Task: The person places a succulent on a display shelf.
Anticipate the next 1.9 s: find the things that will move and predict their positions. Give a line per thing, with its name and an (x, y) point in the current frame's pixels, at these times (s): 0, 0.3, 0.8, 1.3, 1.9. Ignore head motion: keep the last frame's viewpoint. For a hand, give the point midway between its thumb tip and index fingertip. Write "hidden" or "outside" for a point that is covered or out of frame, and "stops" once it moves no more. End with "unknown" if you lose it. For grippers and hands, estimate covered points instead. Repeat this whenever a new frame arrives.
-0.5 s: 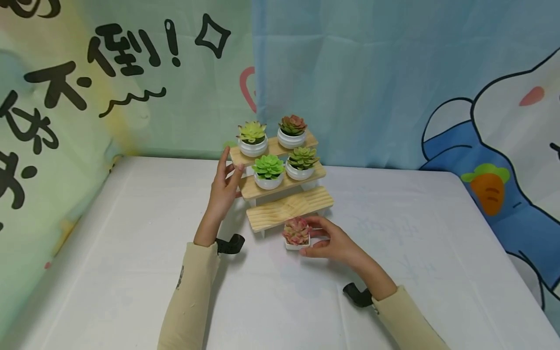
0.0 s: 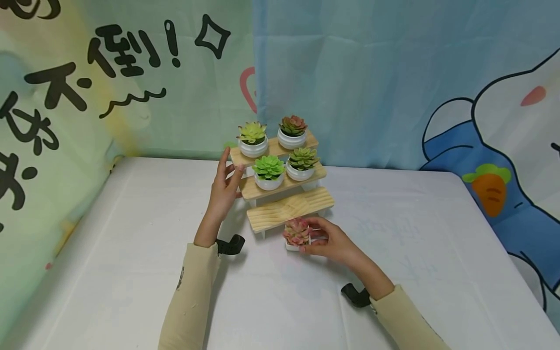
pink succulent in white square pot: (297, 234) (298, 239) (303, 243) (311, 243) (323, 222)
right hand: (318, 230) (319, 234) (324, 239) (332, 239) (342, 221)

